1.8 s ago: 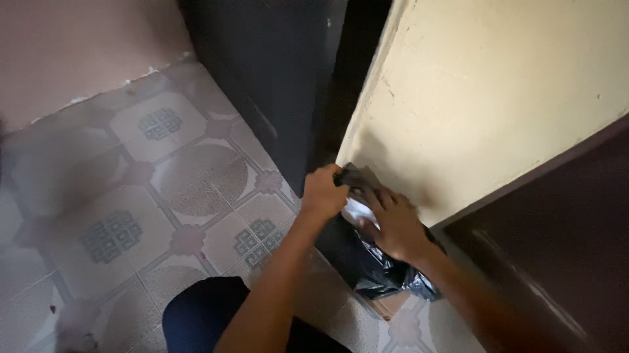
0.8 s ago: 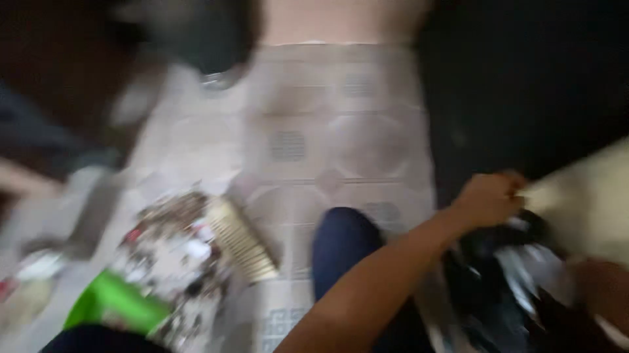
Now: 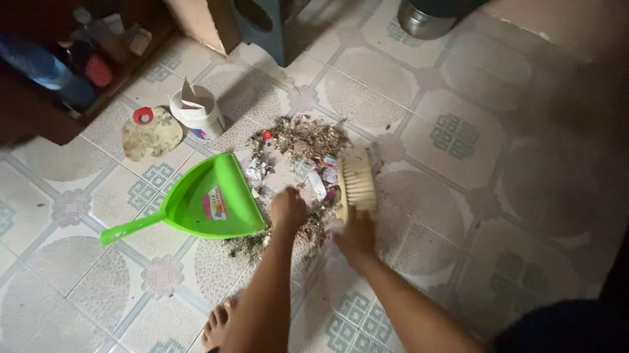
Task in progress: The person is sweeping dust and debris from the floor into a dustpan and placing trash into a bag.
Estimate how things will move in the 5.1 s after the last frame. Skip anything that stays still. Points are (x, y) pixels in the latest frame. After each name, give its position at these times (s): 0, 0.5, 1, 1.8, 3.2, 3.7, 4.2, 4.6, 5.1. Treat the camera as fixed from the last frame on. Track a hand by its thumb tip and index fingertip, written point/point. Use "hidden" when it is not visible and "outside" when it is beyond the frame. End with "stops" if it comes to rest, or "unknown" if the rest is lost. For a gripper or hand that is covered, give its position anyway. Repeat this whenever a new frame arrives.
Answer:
cream broom head: (355, 191) (393, 192) (425, 159) (458, 149) (311, 139) (368, 162) (346, 189) (360, 187) (357, 189)
left hand: (298, 200)/(296, 193) (329, 180)/(329, 178) (327, 162)/(329, 158) (330, 160)/(324, 158) (260, 169)/(258, 163) (262, 172)/(257, 169) (279, 205)/(283, 193) (272, 213)/(269, 196) (244, 160)/(240, 161)
right hand: (336, 223)/(350, 198) (398, 197)/(400, 189) (406, 168)/(421, 159) (421, 153)/(438, 147) (318, 142)/(310, 126) (353, 181)/(362, 161) (325, 195)/(343, 185) (338, 201)/(352, 184) (334, 203)/(351, 183)

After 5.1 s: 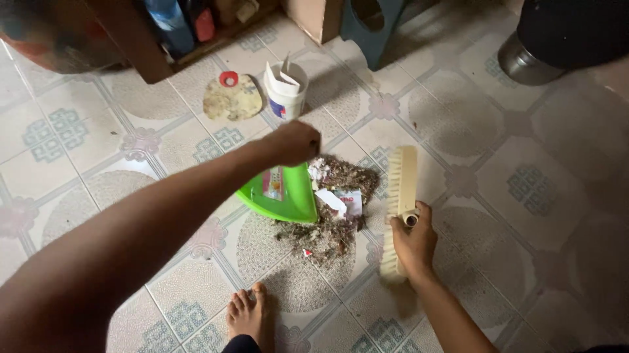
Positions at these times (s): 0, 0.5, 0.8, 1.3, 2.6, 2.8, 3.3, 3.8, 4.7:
green plastic dustpan: (275, 190) (279, 177) (284, 176) (249, 144) (214, 155) (229, 149) (230, 225) (302, 241) (247, 226)
cream broom head: (401, 214) (373, 163) (370, 154) (345, 169) (293, 243) (326, 221) (448, 182) (351, 233) (397, 175)
left hand: (317, 151)/(312, 151) (251, 193)/(242, 175) (238, 176)/(242, 167) (203, 142)/(201, 135) (173, 155)/(174, 153) (192, 159)/(176, 159) (177, 231)/(175, 227) (264, 250)/(264, 253) (202, 240)/(199, 243)
right hand: (393, 219)/(414, 204) (377, 185)/(385, 162) (377, 170)/(378, 148) (360, 177)/(347, 159) (300, 242)/(302, 224) (333, 219)/(331, 201) (440, 193)/(452, 182) (344, 238)/(352, 228) (394, 175)/(406, 170)

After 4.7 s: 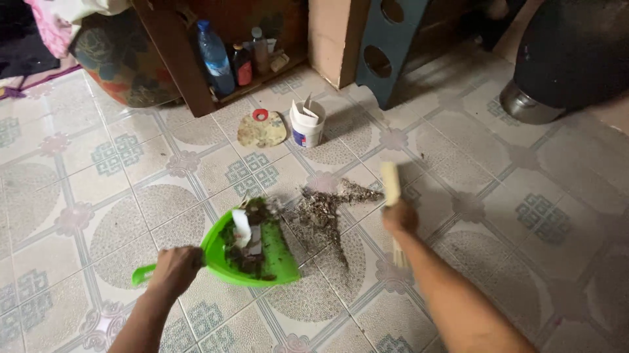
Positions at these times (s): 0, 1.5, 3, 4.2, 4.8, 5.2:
green plastic dustpan: (246, 247) (254, 239) (243, 248) (321, 207) (371, 208) (502, 245)
cream broom head: (394, 206) (299, 250) (280, 264) (392, 274) (396, 292) (331, 263)
left hand: (203, 257)/(200, 260) (217, 249)/(215, 257) (204, 251)/(201, 255) (287, 253)/(274, 259) (331, 258)/(315, 266) (430, 308)/(418, 307)
right hand: (390, 206)/(403, 201) (295, 255)/(304, 239) (268, 267)/(277, 253) (397, 286)/(409, 266) (399, 300)/(423, 277) (437, 314)/(419, 307)

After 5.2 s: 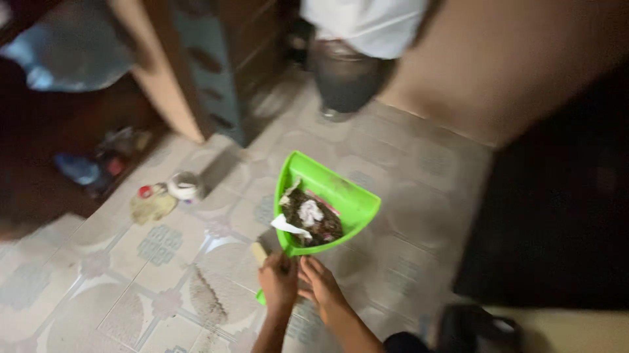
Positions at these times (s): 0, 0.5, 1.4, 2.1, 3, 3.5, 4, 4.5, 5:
green plastic dustpan: (317, 207) (432, 242) outside outside outside outside (395, 349) (201, 317) (52, 280)
left hand: (294, 258)/(287, 260) (397, 325)/(393, 304) outside outside outside outside outside outside outside
right hand: (306, 258)/(303, 258) (405, 313)/(397, 308) outside outside outside outside outside outside outside

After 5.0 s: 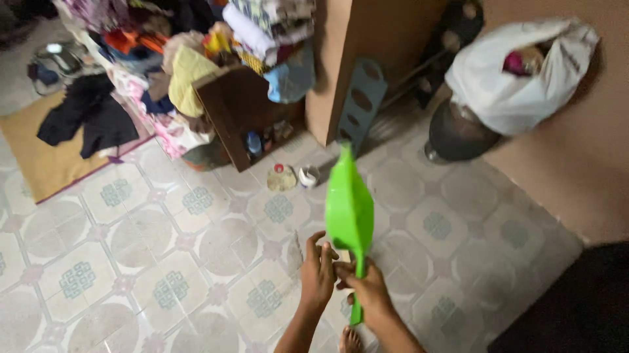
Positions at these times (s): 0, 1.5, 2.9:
green plastic dustpan: (349, 208) (361, 145) (76, 175)
left hand: (324, 244)/(325, 235) (262, 225)/(258, 221) (131, 239)/(166, 255)
right hand: (340, 270)/(346, 263) (386, 197)/(393, 188) (147, 265)/(152, 248)

